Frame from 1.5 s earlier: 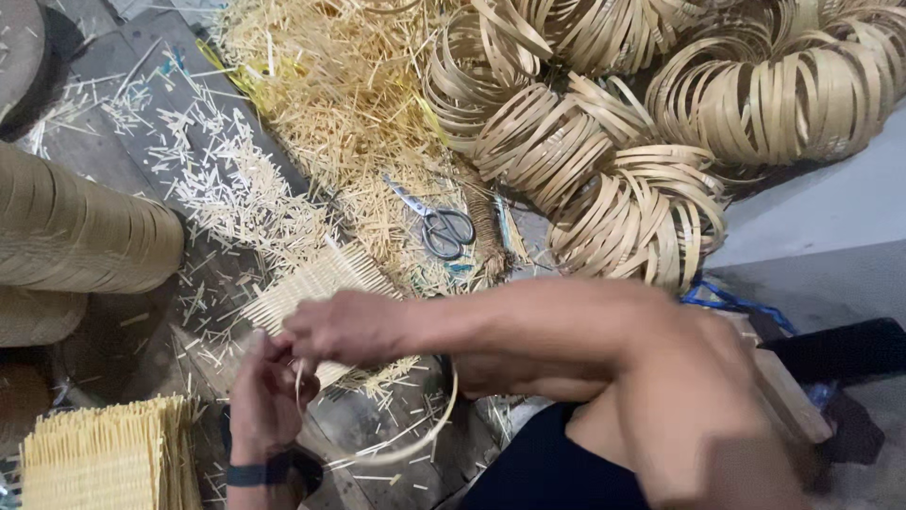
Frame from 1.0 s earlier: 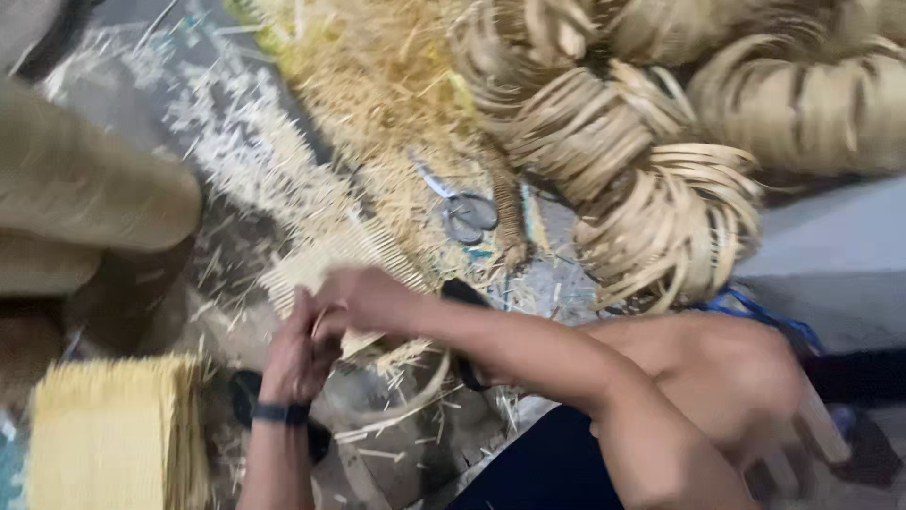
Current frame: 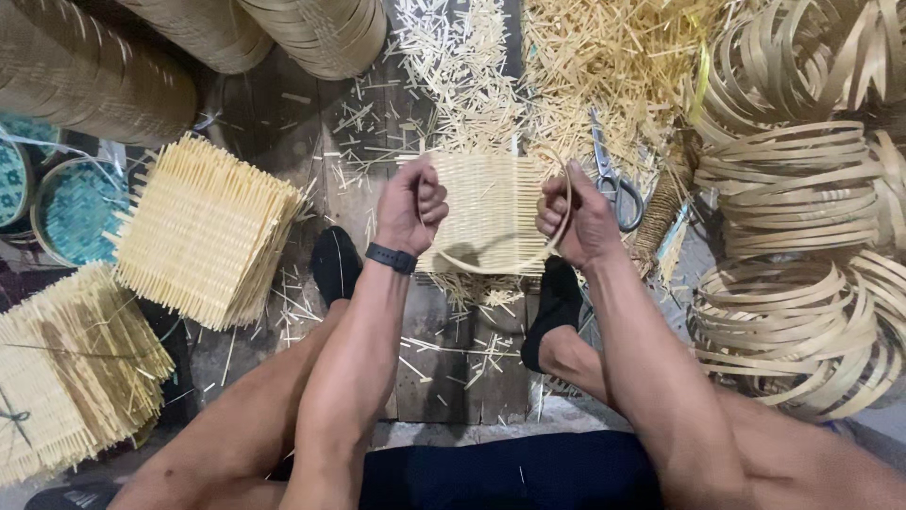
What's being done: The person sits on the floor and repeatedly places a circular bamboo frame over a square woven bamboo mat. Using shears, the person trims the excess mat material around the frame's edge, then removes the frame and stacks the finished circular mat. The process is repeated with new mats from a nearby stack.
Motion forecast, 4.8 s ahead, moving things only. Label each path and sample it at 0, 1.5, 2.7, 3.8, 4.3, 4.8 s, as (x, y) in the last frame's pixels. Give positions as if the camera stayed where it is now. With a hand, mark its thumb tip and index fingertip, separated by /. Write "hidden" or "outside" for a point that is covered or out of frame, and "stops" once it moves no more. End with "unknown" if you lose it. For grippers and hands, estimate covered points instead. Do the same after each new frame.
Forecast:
woven bamboo mat: (486, 213) (486, 213) (491, 201) (516, 225) (508, 225) (504, 205)
metal shears: (610, 178) (610, 178) (610, 178) (623, 203) (596, 194) (603, 246)
left hand: (428, 165)/(427, 184) (435, 224)/(429, 221) (475, 167)/(474, 168) (493, 276)/(502, 261) (511, 253)/(495, 193) (517, 237)/(492, 182)
right hand: (574, 163)/(550, 195) (535, 206)/(539, 196) (477, 261)/(472, 215) (601, 245)/(611, 230) (594, 225)/(609, 216) (600, 267)/(619, 258)

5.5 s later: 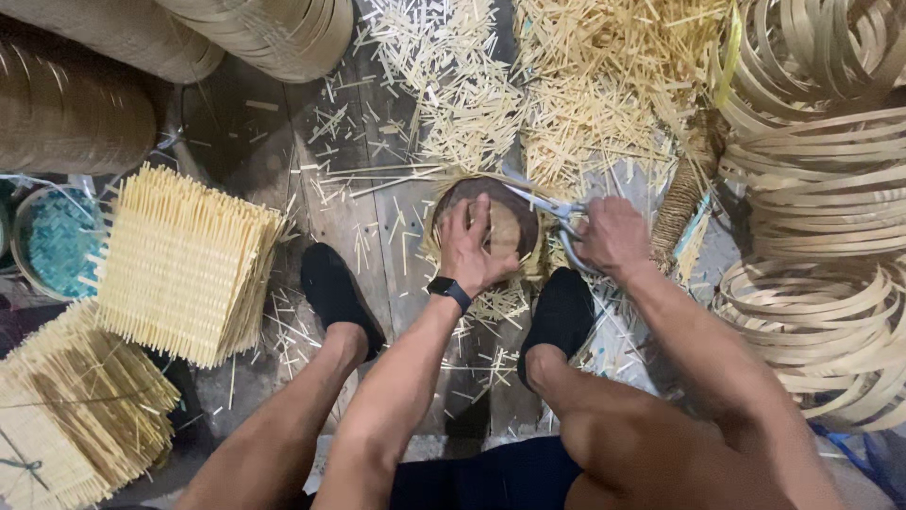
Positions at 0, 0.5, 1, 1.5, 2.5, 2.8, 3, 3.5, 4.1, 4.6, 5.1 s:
circular bamboo frame: (486, 227) (482, 233) (479, 231) (478, 228) (480, 237) (480, 241) (478, 242) (483, 244) (486, 249) (482, 242) (481, 229)
round wooden mold: (487, 225) (484, 232) (481, 231) (479, 228) (481, 237) (482, 241) (479, 242) (484, 244) (487, 253) (484, 245) (483, 226)
metal shears: (561, 213) (563, 211) (569, 204) (566, 203) (558, 207) (554, 211) (548, 210) (549, 208) (592, 135) stops
left hand: (509, 264)/(483, 197) (501, 275)/(489, 200) (493, 281)/(499, 212) (501, 259)/(458, 198) (498, 270)/(482, 200) (496, 275)/(481, 206) (484, 281)/(498, 213) (495, 285)/(505, 217) (481, 201)/(477, 195) (438, 227)/(434, 225) (431, 240)/(441, 241)
right hand: (583, 230)/(605, 215) (584, 227)/(599, 205) (576, 223)/(602, 209) (570, 218)/(598, 200) (567, 224)/(589, 205) (571, 222)/(588, 200) (567, 226)/(592, 206) (570, 225)/(588, 207) (529, 235)/(533, 232) (530, 249)/(531, 248) (530, 254)/(527, 256)

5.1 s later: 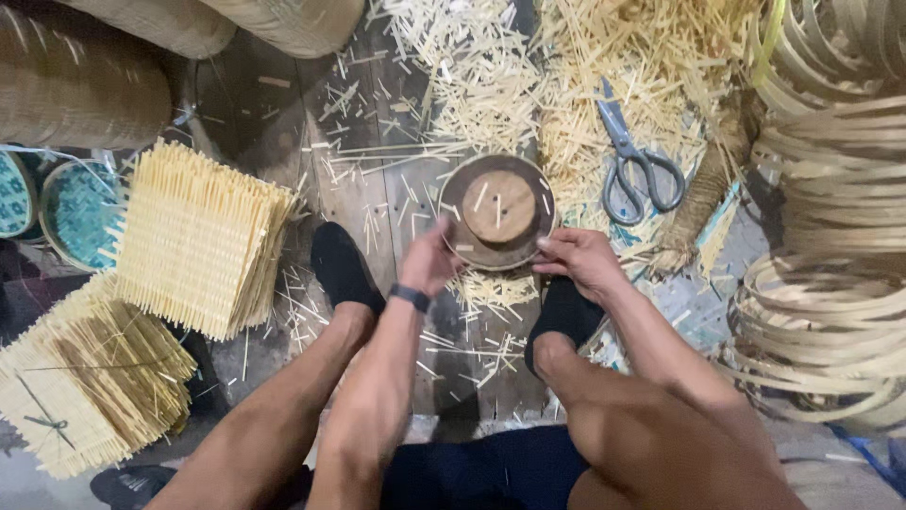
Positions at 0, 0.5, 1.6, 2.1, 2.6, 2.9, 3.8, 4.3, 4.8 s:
circular bamboo frame: (495, 213) (494, 217) (459, 169) hidden hidden hidden hidden hidden hidden
woven bamboo mat: hidden (491, 220) (459, 169) hidden hidden hidden hidden hidden hidden
round wooden mold: (497, 210) (504, 224) (625, 187) (622, 188) (620, 187) (626, 171) (632, 168) (638, 160) (630, 171)
tall stack of round bamboo trays: (293, 16) (293, 16) (293, 16) (293, 16) (293, 16) (293, 16) outside outside (152, 23)
left hand: (444, 223)/(454, 224) (458, 230)/(457, 224) (484, 228)/(491, 202) unknown
right hand: (544, 239)/(541, 242) (524, 245)/(561, 195) (597, 210)/(649, 155) (592, 211)/(647, 156) (592, 201)/(652, 147) (592, 195)/(647, 136) (577, 158)/(601, 115) (582, 158)/(604, 114) (583, 169)/(619, 114)

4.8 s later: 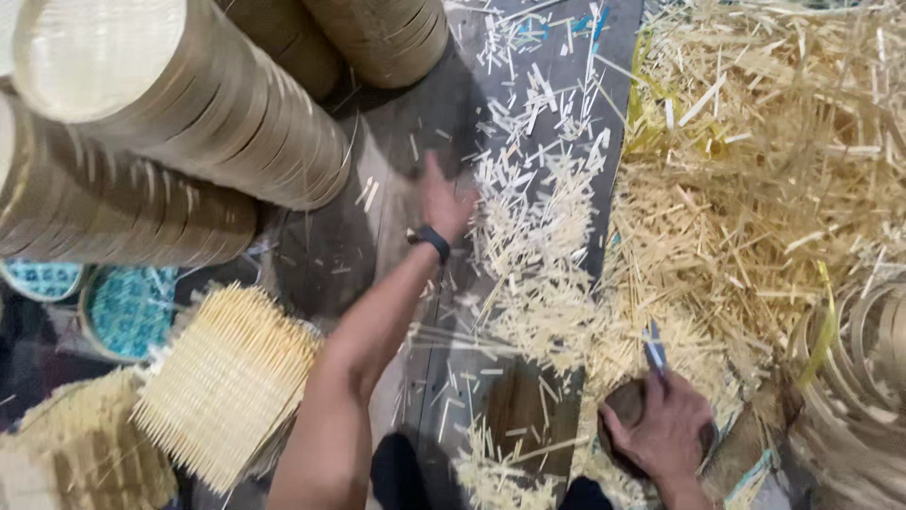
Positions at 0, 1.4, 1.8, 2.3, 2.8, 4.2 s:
round wooden mold: (651, 425) (510, 389) hidden hidden hidden hidden
woven bamboo mat: (226, 385) (206, 392) (484, 415) (486, 404) (504, 391) (515, 404)
woven bamboo mat: hidden hidden hidden hidden (514, 403) (262, 397)
left hand: (476, 186)/(435, 157) (235, 395)/(228, 383) (486, 505)/(502, 501) (391, 406)/(388, 400) (432, 385)/(407, 365) (464, 412)/(433, 392)
right hand: (607, 411)/(649, 372) (574, 441)/(562, 444) (581, 449)/(562, 443) (572, 440)/(581, 446) (567, 436)/(586, 442) (561, 439)/(570, 425)

